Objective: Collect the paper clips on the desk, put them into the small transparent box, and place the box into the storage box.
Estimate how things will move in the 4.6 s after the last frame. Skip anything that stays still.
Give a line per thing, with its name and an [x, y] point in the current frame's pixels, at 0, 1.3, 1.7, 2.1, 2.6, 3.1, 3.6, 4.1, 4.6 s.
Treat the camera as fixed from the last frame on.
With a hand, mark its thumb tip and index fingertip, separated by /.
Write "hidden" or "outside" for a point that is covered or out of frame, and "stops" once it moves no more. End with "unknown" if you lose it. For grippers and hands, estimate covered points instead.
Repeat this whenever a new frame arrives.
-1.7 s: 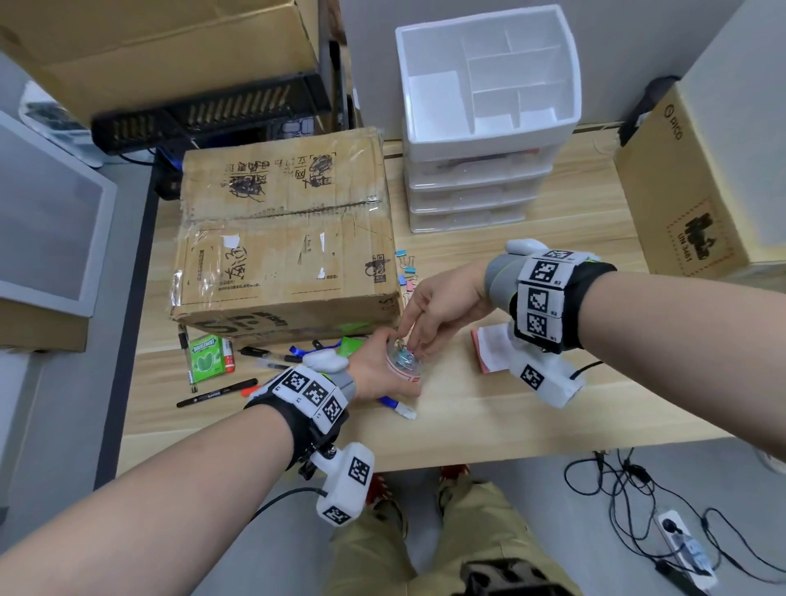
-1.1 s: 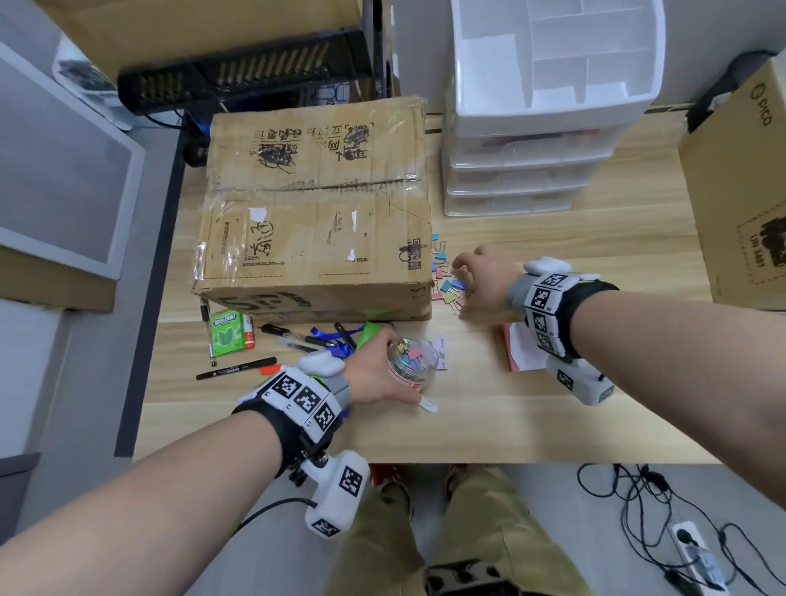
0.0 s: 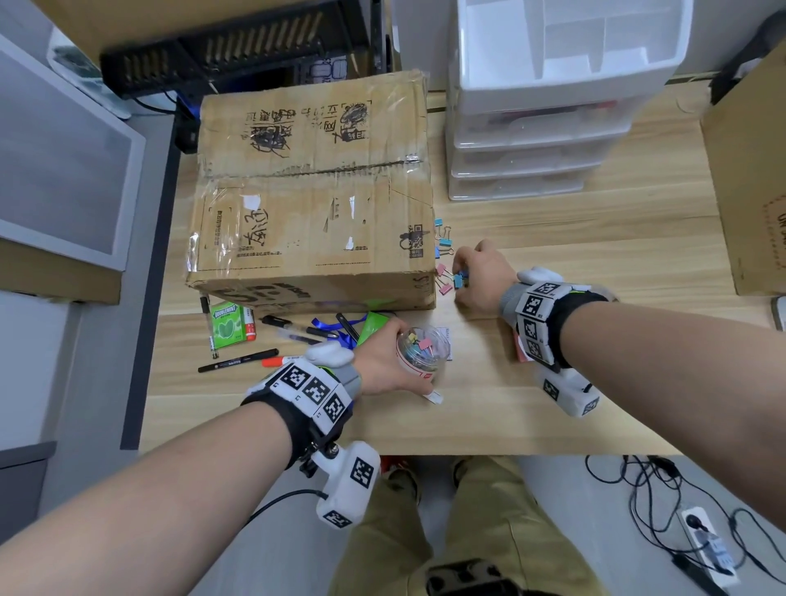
small round transparent box: [420, 350] [426, 346] [428, 343] [429, 343] [435, 340] [438, 343] [437, 349] stops
bunch of colourful binder clips: [458, 280] [433, 330] hidden hidden hidden hidden hidden hidden hidden
bunch of pink and yellow binder clips: [443, 278] [443, 278] [443, 278] [443, 278] [444, 260] [454, 269] [463, 284] [466, 299] [451, 345]
left hand: [436, 389]/[414, 339] [438, 380]/[421, 322] [439, 381]/[427, 321] [435, 380]/[425, 323] [439, 378]/[430, 320] [444, 382]/[435, 329] [444, 389]/[434, 333] [444, 391]/[431, 335] [452, 387]/[431, 327]
right hand: [465, 291]/[458, 273] [444, 337]/[426, 328] [466, 312]/[448, 314] [464, 295]/[462, 256] [447, 286]/[443, 263] [462, 289]/[454, 277] [469, 300]/[458, 288] [473, 307]/[466, 299] [456, 332]/[444, 325]

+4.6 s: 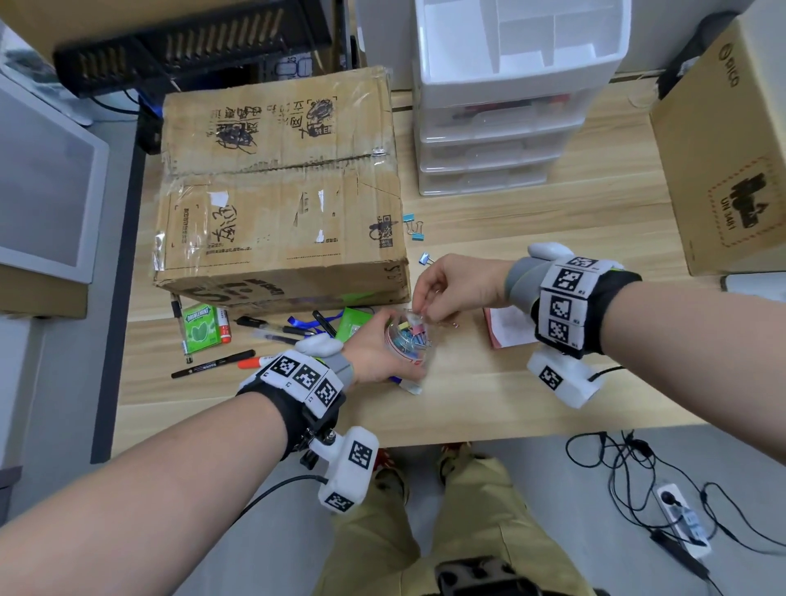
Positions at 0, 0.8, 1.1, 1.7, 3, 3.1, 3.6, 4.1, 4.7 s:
small round transparent box: [408, 339] [400, 335] [393, 337] [401, 335] [397, 339] [395, 339] [392, 340] [396, 337] [440, 318]
bunch of blue binder clips: [414, 229] [414, 229] [416, 235] [419, 247] [440, 268] [441, 267] [426, 262] [430, 265] [444, 298]
left hand: [430, 375]/[408, 319] [413, 367]/[396, 317] [407, 374]/[393, 316] [413, 369]/[402, 314] [410, 379]/[398, 318] [411, 380]/[397, 319] [405, 382]/[391, 325] [408, 376]/[397, 323] [471, 359]/[446, 311]
right hand: [431, 321]/[419, 315] [444, 269]/[440, 235] [426, 271]/[411, 213] [421, 262]/[421, 239] [453, 274]/[445, 270] [449, 272]/[444, 266] [428, 266]/[432, 263] [436, 276]/[436, 273] [447, 310]/[449, 297]

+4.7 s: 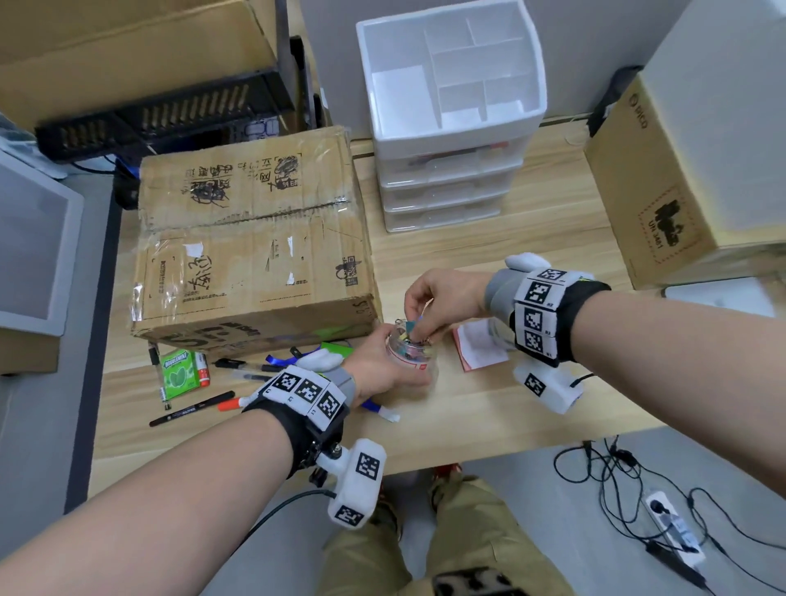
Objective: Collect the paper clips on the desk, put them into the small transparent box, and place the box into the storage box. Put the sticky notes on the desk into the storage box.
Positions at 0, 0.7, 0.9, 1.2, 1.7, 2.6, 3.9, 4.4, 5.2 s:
small round transparent box: [409, 347] [425, 317] [427, 309] [429, 294] [427, 294] [435, 301] [399, 96] [396, 96] [398, 75]
left hand: [439, 383]/[415, 339] [451, 359]/[426, 310] [453, 348]/[427, 295] [458, 332]/[433, 280] [476, 327]/[444, 287] [478, 330]/[441, 297] [428, 124]/[391, 92] [418, 119]/[404, 114] [471, 220]/[464, 215]
right hand: [414, 338]/[416, 326] [437, 295]/[444, 327] [436, 302]/[436, 338] [440, 284]/[430, 320] [451, 295]/[429, 270] [430, 287]/[452, 295] [392, 72]/[409, 46] [424, 69]/[412, 65] [478, 157]/[470, 139]

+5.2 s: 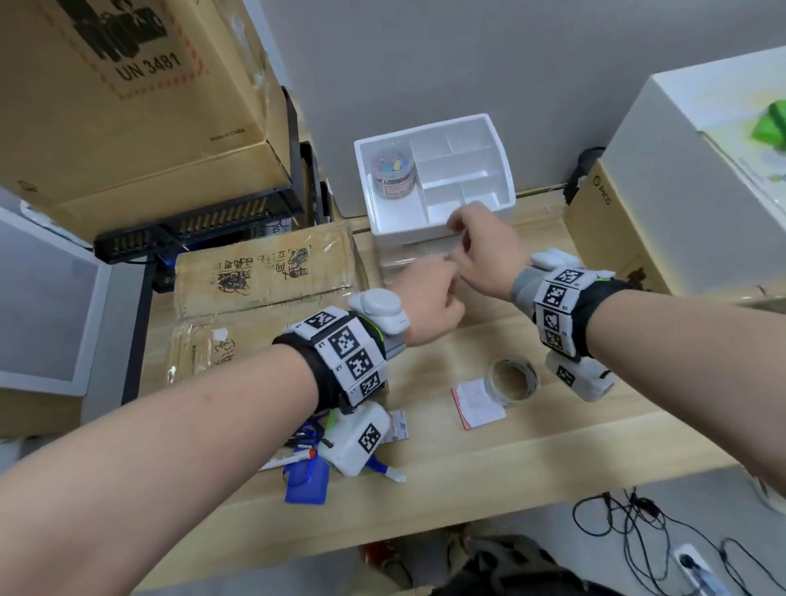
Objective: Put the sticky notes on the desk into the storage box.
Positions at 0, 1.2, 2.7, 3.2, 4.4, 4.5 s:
red-edged white sticky note pad: [478, 403] [451, 402] [389, 161] [382, 170] hidden hidden
white printed sticky label sheet: [397, 425] [411, 434] [394, 189] [399, 193] [402, 207] [400, 206]
left hand: [455, 305]/[449, 300] [398, 436]/[400, 422] [375, 218]/[356, 201] [391, 252]/[379, 231] [407, 275]/[410, 250] [420, 312]/[430, 293]
right hand: [459, 247]/[452, 233] [466, 414]/[475, 398] [399, 174]/[386, 163] [408, 178]/[389, 171] [421, 226]/[416, 210] [423, 250]/[416, 237]

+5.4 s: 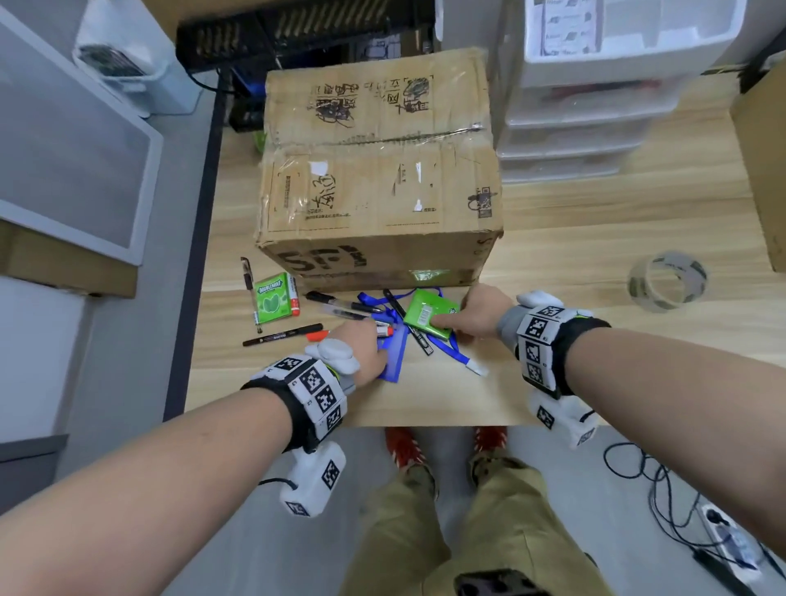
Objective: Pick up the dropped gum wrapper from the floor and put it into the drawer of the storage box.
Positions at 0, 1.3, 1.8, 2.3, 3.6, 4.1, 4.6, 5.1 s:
green gum pack: [273, 297] [274, 286] [264, 282] [265, 307] [443, 330] [365, 401] [222, 591] [290, 557]
green gum pack: [430, 312] [417, 312] [391, 323] [371, 329] hidden hidden hidden [347, 439]
left hand: [377, 346]/[366, 343] [296, 301]/[276, 308] [279, 304]/[271, 304] [248, 315]/[250, 316] [431, 328]/[425, 331] [369, 389]/[367, 392] [241, 559]/[240, 566] [307, 540]/[307, 546]
right hand: [432, 321]/[463, 331] [428, 338]/[447, 302] [404, 354]/[419, 319] [383, 354]/[407, 330] [512, 315]/[514, 322] [442, 336]/[451, 345] [300, 511]/[305, 512] [349, 477]/[353, 478]

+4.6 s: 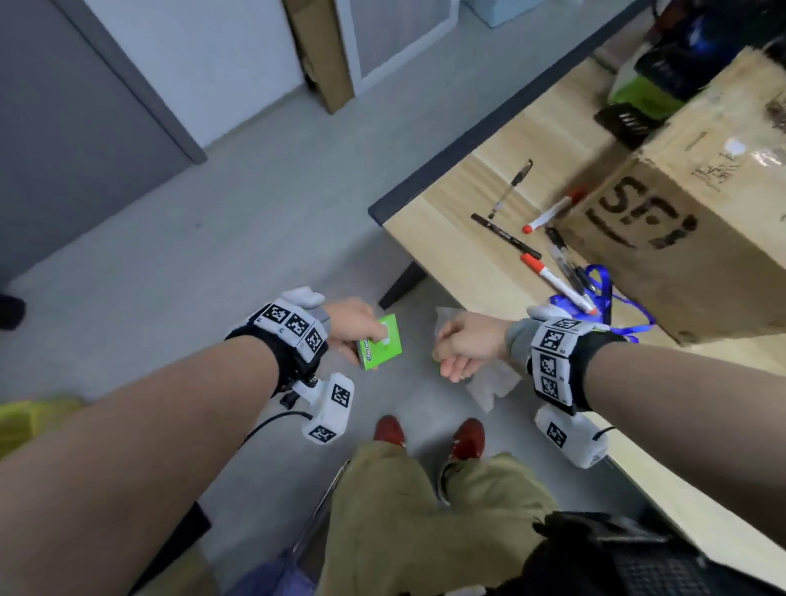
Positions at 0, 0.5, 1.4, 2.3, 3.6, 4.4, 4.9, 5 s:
green gum pack: [379, 343] [341, 378] [360, 370] [291, 345] outside outside outside outside
green gum pack: hidden [421, 350] [449, 354] [325, 349] outside hidden hidden hidden
left hand: [378, 339]/[377, 343] [344, 379]/[341, 382] [361, 373]/[362, 375] [296, 353]/[294, 354] outside outside outside outside
right hand: [438, 354]/[441, 358] [394, 374]/[397, 377] [441, 362]/[453, 356] [322, 365]/[326, 345] outside outside outside outside

